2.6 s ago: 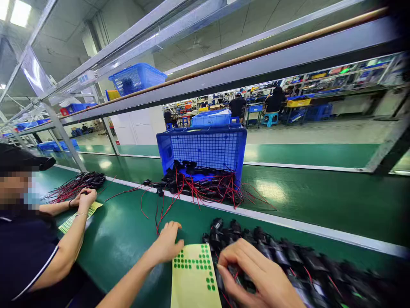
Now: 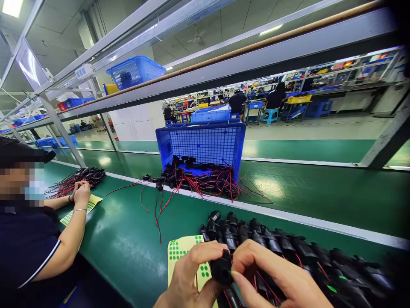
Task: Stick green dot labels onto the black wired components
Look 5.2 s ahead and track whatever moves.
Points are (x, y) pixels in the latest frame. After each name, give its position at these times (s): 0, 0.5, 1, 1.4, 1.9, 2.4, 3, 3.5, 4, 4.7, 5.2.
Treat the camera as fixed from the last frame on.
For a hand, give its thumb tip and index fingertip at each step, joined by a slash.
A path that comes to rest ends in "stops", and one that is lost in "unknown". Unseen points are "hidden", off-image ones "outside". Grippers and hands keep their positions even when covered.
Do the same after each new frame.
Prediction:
black wired component: (222, 269) (223, 271) (227, 279) (218, 258) (215, 257) (215, 256) (214, 256) (216, 253) (215, 250) (226, 260) (249, 294)
green dot label: hidden hidden hidden (221, 261) hidden hidden hidden hidden (215, 255) (234, 261) hidden
left hand: (227, 285)/(222, 254) (227, 291)/(227, 257) (228, 297)/(228, 263) (217, 278)/(208, 248) (216, 267)/(221, 248) (214, 265)/(220, 246) (217, 269)/(221, 249) (215, 263)/(220, 246) (211, 254)/(222, 242) (235, 306)/(228, 257) unknown

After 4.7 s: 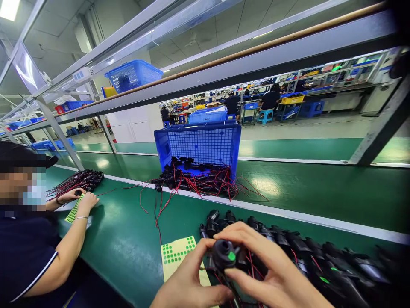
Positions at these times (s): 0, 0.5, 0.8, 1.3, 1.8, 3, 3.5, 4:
yellow sheet of green dot labels: (177, 260) (177, 260) (185, 290) (191, 281) (204, 278) (192, 265) (182, 253) (182, 253)
black wired component: (225, 255) (248, 289) hidden hidden hidden hidden hidden hidden
right hand: (235, 255)/(220, 242) (249, 282)/(254, 287) (245, 273)/(245, 270) (199, 249)/(197, 255) (204, 255)/(196, 255) (220, 248)/(219, 258) unknown

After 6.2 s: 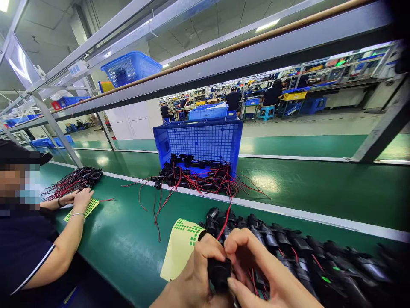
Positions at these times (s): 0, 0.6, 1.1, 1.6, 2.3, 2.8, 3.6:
black wired component: (219, 273) (216, 265) (214, 254) (212, 256) (211, 252) (215, 252) (219, 257)
green dot label: hidden (220, 274) hidden hidden hidden (218, 260) hidden
left hand: (234, 288)/(223, 266) (225, 301)/(220, 248) (218, 266)/(225, 246) (215, 266)/(220, 251) (212, 263)/(218, 248) (208, 256)/(224, 241) (219, 266)/(221, 244)

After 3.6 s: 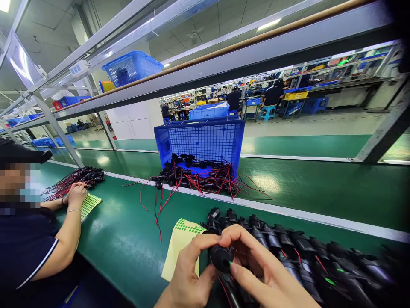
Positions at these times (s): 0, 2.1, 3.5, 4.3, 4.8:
yellow sheet of green dot labels: (179, 246) (187, 262) (241, 300) (192, 272) (191, 264)
left hand: (221, 267)/(223, 244) (184, 248)/(177, 219) (222, 261)/(231, 255) (182, 241)/(184, 233) (190, 181)/(189, 176)

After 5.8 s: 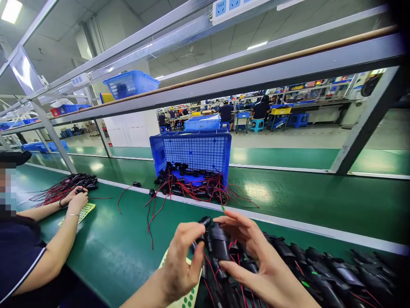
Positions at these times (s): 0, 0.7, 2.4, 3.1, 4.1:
black wired component: (217, 243) (212, 260) (220, 279) (216, 258) (213, 263)
green dot label: (224, 209) (229, 269) hidden (218, 264) hidden
left hand: (199, 245)/(205, 228) (223, 274)/(218, 252) (226, 296)/(229, 261) (213, 268)/(220, 246) (211, 278)/(217, 255)
right hand: (223, 253)/(223, 214) (231, 258)/(234, 273) (234, 284)/(228, 273) (221, 266)/(210, 250) (221, 269)/(211, 260)

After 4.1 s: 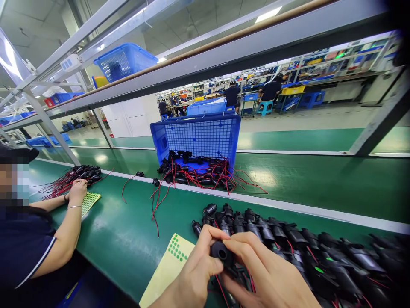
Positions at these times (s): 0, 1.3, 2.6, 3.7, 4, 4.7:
yellow sheet of green dot labels: (168, 269) (168, 269) (168, 269) (172, 284) (166, 281) (164, 284)
black wired component: (222, 253) (225, 257) (241, 260) hidden hidden hidden
green dot label: hidden (229, 263) (251, 263) hidden hidden hidden
left hand: (220, 268)/(226, 245) (223, 273)/(231, 247) (188, 243)/(192, 224) (177, 266)/(183, 240) (177, 266)/(179, 228) (170, 264)/(168, 230)
right hand: (230, 259)/(219, 251) (241, 264)/(211, 240) (249, 270)/(234, 248) (229, 240)/(234, 243) (197, 247)/(198, 242) (179, 250)/(180, 238)

